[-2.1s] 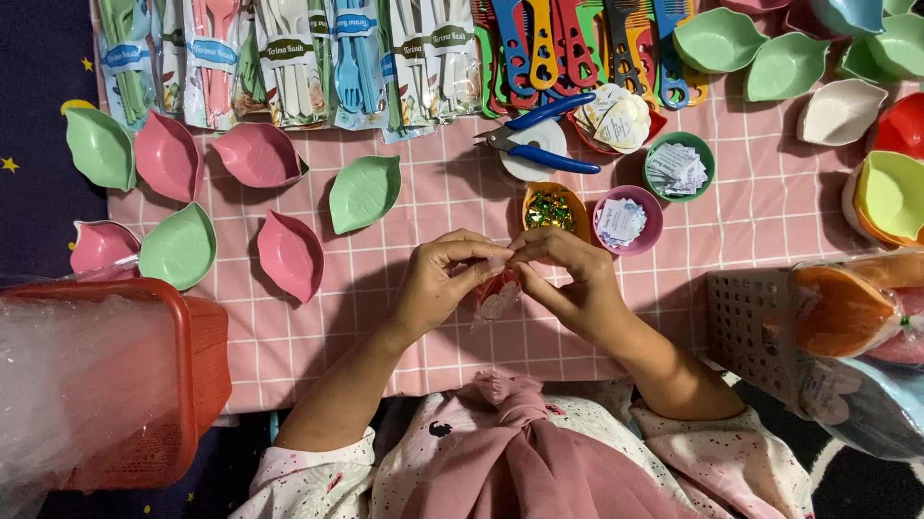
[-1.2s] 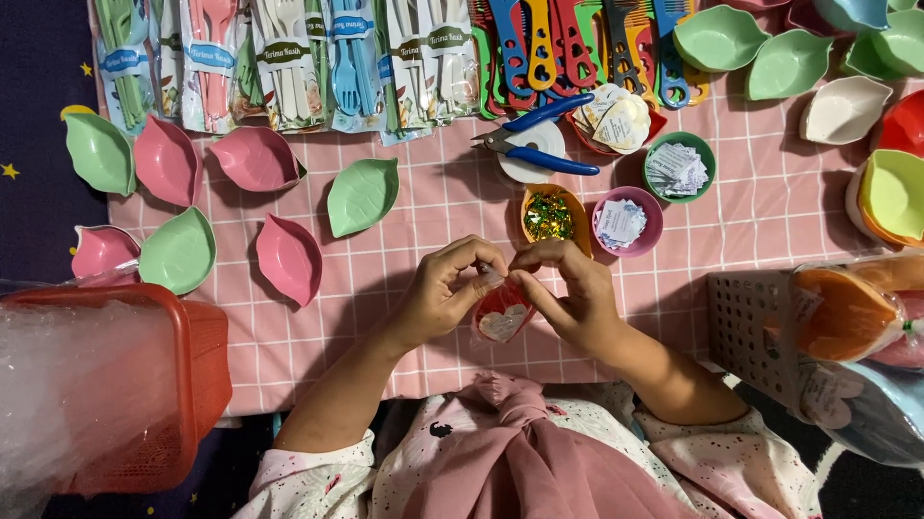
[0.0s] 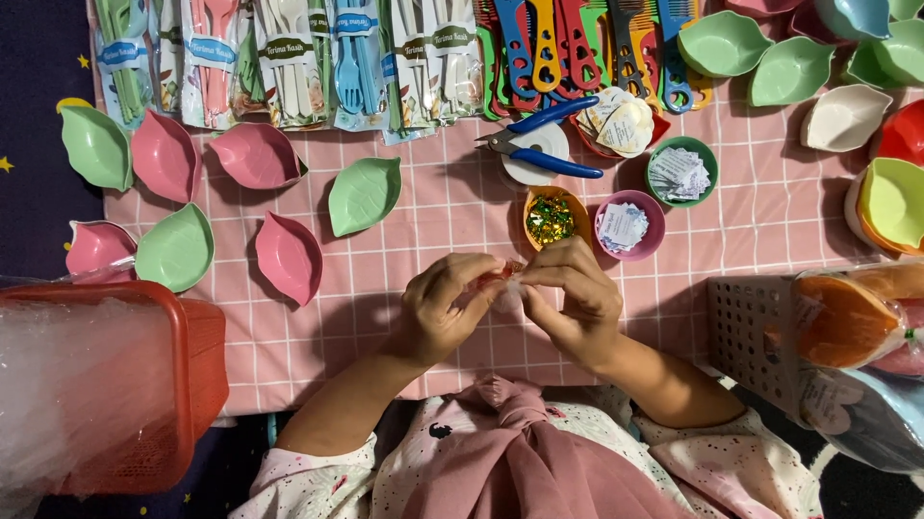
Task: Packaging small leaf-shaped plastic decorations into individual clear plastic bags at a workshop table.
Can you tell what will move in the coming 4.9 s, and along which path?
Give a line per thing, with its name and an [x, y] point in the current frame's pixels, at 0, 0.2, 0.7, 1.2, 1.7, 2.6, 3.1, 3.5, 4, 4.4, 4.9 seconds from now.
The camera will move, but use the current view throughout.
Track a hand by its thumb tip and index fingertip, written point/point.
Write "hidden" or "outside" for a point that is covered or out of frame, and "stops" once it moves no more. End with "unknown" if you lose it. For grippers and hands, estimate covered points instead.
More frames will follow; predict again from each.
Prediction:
red leaf dish in clear bag with heart tag: [500, 280] [498, 283] [525, 294] [532, 292] [531, 287] [524, 275] [520, 270] [516, 286] [514, 298] [505, 304] [510, 298]
left hand: [503, 281]/[501, 268] [517, 293]/[509, 282] [522, 315]/[525, 310] [523, 322]/[520, 314] [525, 324]/[531, 312] [519, 309]/[518, 289] [509, 309]/[518, 308] [505, 303]/[509, 303] [505, 281]/[507, 274] [509, 269]/[507, 264] [516, 278]/[503, 258]
right hand: [517, 285]/[519, 280] [525, 299]/[525, 293] [544, 324]/[546, 329] [547, 327]/[545, 337] [550, 329]/[546, 335] [530, 303]/[529, 310] [523, 307]/[526, 306] [518, 298]/[528, 295] [517, 280]/[517, 274] [516, 274]/[513, 271] [518, 269]/[515, 266]

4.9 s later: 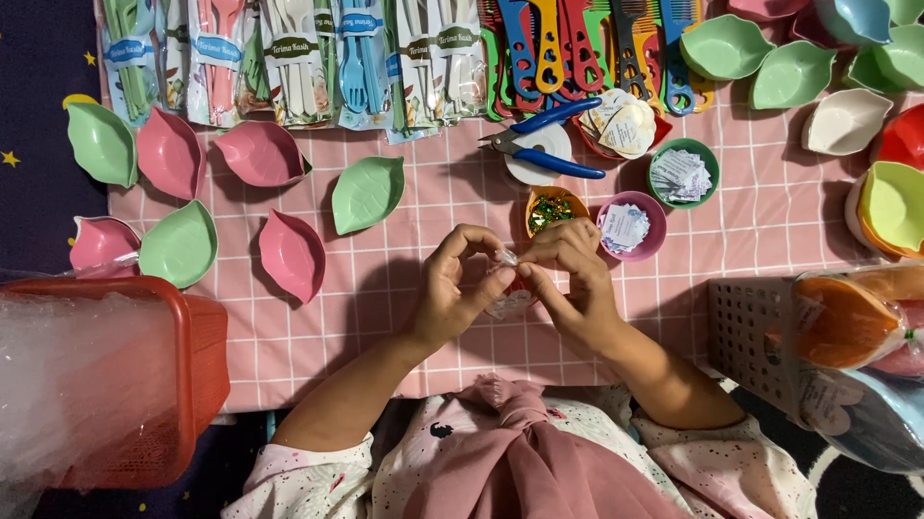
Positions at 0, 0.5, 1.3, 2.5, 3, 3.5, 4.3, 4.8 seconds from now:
left hand: [519, 275]/[506, 255] [520, 271]/[520, 251] [524, 274]/[521, 257] [501, 250]/[498, 257] [500, 251]/[504, 252] [501, 254]/[503, 252] [537, 274]/[535, 272] [533, 273]/[533, 269]

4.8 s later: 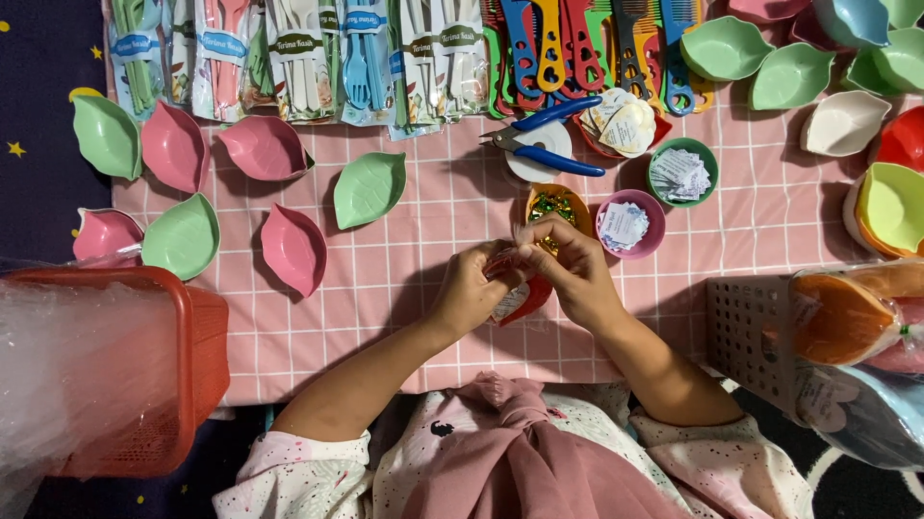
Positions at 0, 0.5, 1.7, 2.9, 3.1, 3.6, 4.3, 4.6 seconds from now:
red leaf dish in clear bag with heart tag: [518, 291] [515, 288] [469, 240] [517, 280] [517, 280] [522, 280] [517, 285] [517, 289]
left hand: [532, 269]/[532, 265] [531, 266]/[525, 267] [435, 227]/[442, 193] [503, 239]/[554, 252] [506, 241]/[547, 252] [528, 265]/[535, 262] [522, 265]/[542, 268] [468, 254]/[549, 253]
right hand: [517, 249]/[516, 249] [518, 248]/[512, 238] [503, 266]/[509, 224] [540, 239]/[530, 228] [531, 246]/[526, 243] [533, 240]/[532, 246] [540, 240]/[540, 252] [541, 243]/[542, 258]

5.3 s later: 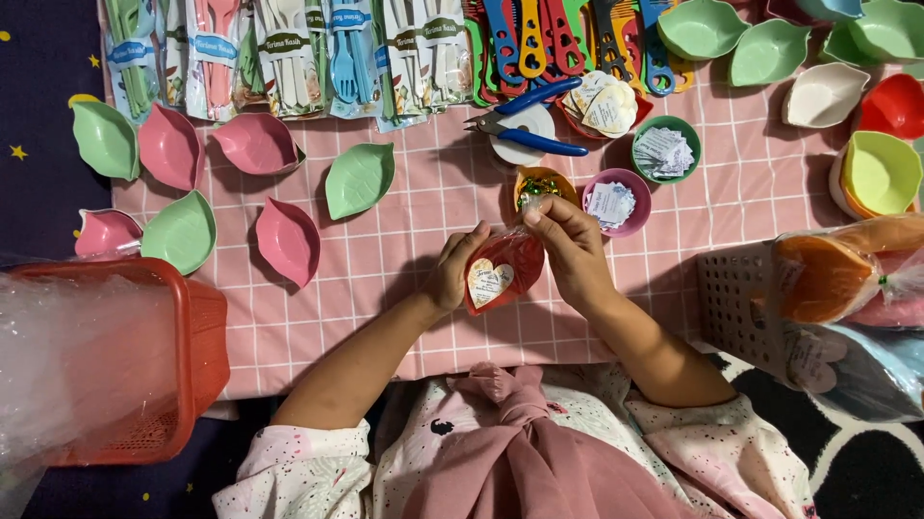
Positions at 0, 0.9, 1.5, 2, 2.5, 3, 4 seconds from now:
red leaf dish in clear bag with heart tag: [504, 270] [494, 238] [699, 347] outside outside outside outside
left hand: [489, 221]/[503, 264] [466, 232]/[480, 201] [399, 214]/[403, 172] [375, 205]/[380, 181] [370, 200]/[378, 176] [378, 195]/[387, 171] [385, 190]/[392, 170]
right hand: [529, 213]/[528, 232] [477, 269]/[506, 188] [722, 440]/[760, 353] outside outside [903, 412]/outside outside

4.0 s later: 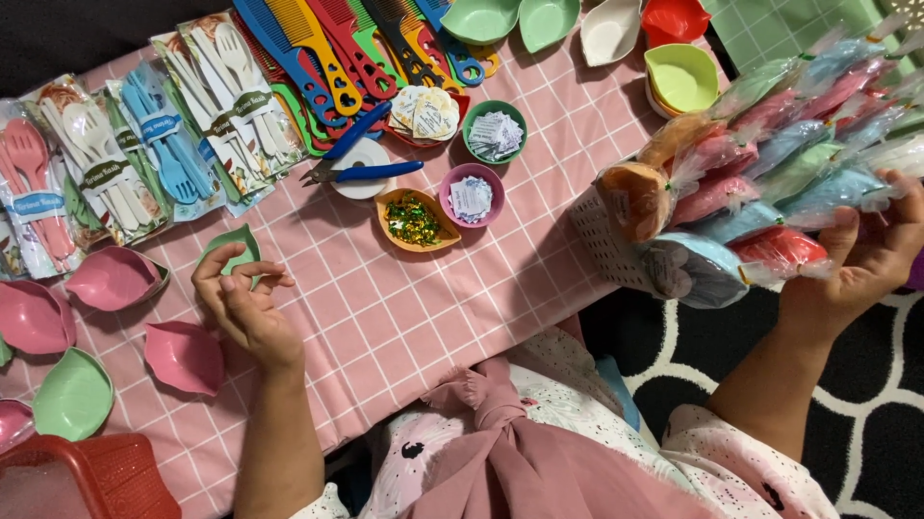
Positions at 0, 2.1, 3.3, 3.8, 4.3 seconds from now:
empty clear plastic bag: hidden outside [339, 321] [311, 322] [317, 317]
left hand: [230, 280]/[236, 256] outside [314, 282]/[323, 276] [297, 284]/[314, 276] [304, 292]/[320, 276]
right hand: [857, 209]/[888, 177] [518, 236]/[511, 233] [519, 371]/[501, 357] [731, 341]/[711, 327] [716, 61]/[705, 66]

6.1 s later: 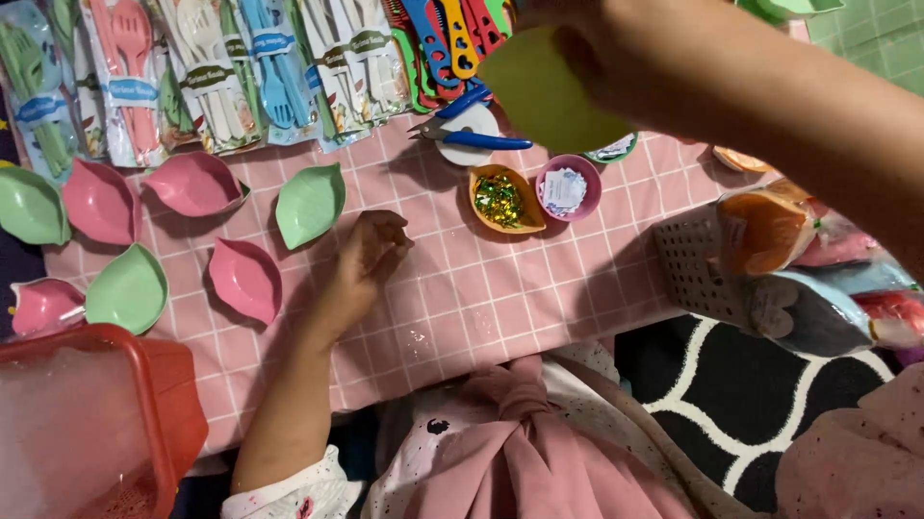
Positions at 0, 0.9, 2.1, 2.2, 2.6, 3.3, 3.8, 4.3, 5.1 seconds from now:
empty clear plastic bag: [430, 310] [430, 310] [430, 310] [430, 310] [405, 304] [426, 283] [443, 273] [441, 277] [457, 287]
yellow-green leaf dish: [553, 92] [399, 210] [425, 252] [427, 258] [417, 252] [428, 228] [444, 226] [447, 230] [474, 247]
small white paper label: hidden hidden hidden hidden hidden hidden hidden [610, 119] [505, 154]
left hand: [401, 247]/[404, 227] [371, 230]/[360, 211] [404, 251]/[410, 260] [417, 257]/[428, 254] [413, 233]/[423, 206] [420, 222]/[422, 197] [435, 220]/[443, 194] [438, 224]/[442, 192] [467, 243]/[472, 207]
right hand: [541, 49]/[489, 44] [382, 160]/[351, 190] [414, 219]/[411, 204] [421, 218]/[424, 206] [496, 158]/[497, 151] [625, 123]/[626, 113] [608, 139]/[612, 117] [622, 115]/[625, 117] [525, 155]/[509, 131]

